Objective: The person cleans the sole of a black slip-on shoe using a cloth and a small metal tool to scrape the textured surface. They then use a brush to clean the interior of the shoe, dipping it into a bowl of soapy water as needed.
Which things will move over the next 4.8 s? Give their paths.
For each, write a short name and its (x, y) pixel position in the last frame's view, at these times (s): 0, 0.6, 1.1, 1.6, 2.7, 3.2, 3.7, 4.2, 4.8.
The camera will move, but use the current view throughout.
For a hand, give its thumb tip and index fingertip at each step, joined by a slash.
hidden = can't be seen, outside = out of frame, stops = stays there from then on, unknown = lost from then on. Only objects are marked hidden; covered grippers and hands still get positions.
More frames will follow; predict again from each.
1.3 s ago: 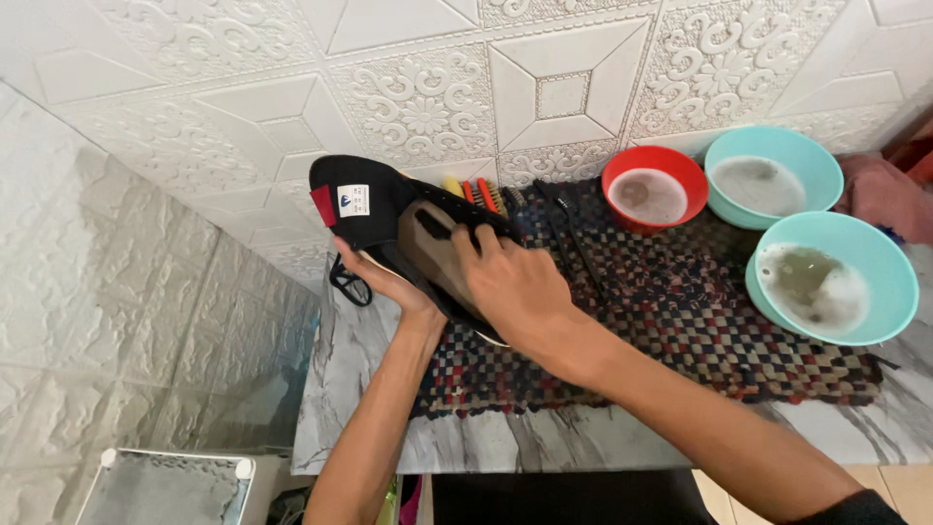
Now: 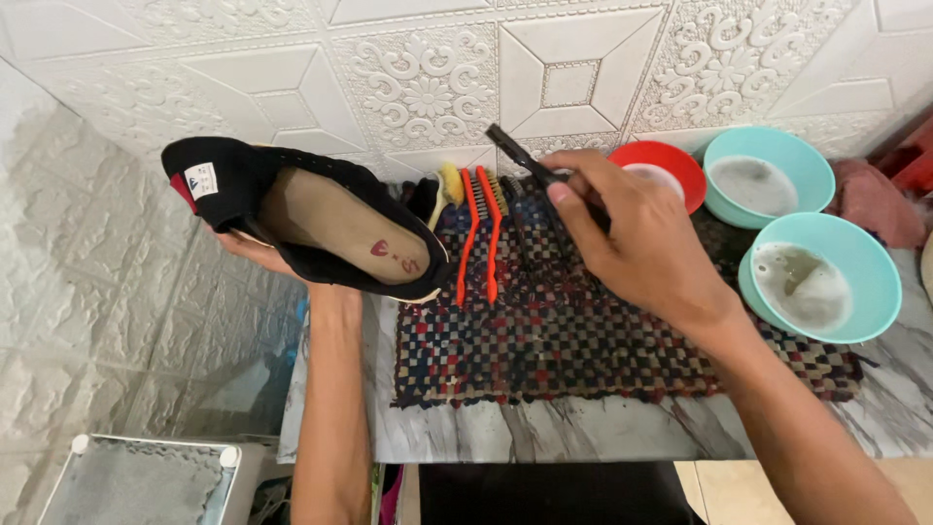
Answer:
black slip-on shoe: (306, 219) (374, 223) (404, 223) (411, 217) (377, 217) (376, 221) (392, 225) (386, 206) (426, 236)
small black brush: (542, 172) (440, 266) (440, 205) (447, 202) (751, 168) (553, 218) (529, 228) hidden hidden
long curved black brush: (554, 206) (554, 206) (554, 206) (554, 206) (554, 206) (553, 203) (552, 201) (297, 178) (300, 260)
left hand: (221, 231)/(245, 174) (310, 217)/(307, 175) (328, 214)/(350, 169) (322, 220)/(323, 185) (297, 219)/(296, 180) (300, 238)/(352, 184) (307, 229)/(325, 185) (342, 214)/(362, 178) (358, 217)/(382, 191)
right hand: (556, 209)/(542, 177) (468, 284)/(447, 274) (454, 255)/(423, 232) (460, 251)/(428, 226) (761, 195)/(750, 169) (543, 236)/(554, 227) (561, 224)/(581, 227) (352, 242)/(374, 185) (357, 238)/(351, 232)

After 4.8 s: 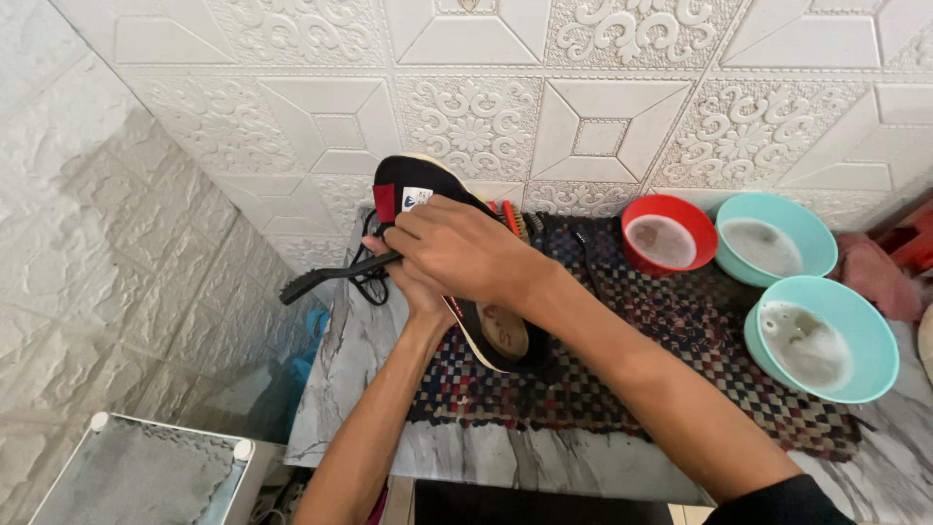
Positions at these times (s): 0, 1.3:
black slip-on shoe: (455, 262) (440, 248)
long curved black brush: (350, 270) (849, 281)
left hand: (395, 238)/(419, 217) (374, 235)/(422, 193)
right hand: (400, 256)/(396, 250) (853, 307)/(883, 302)

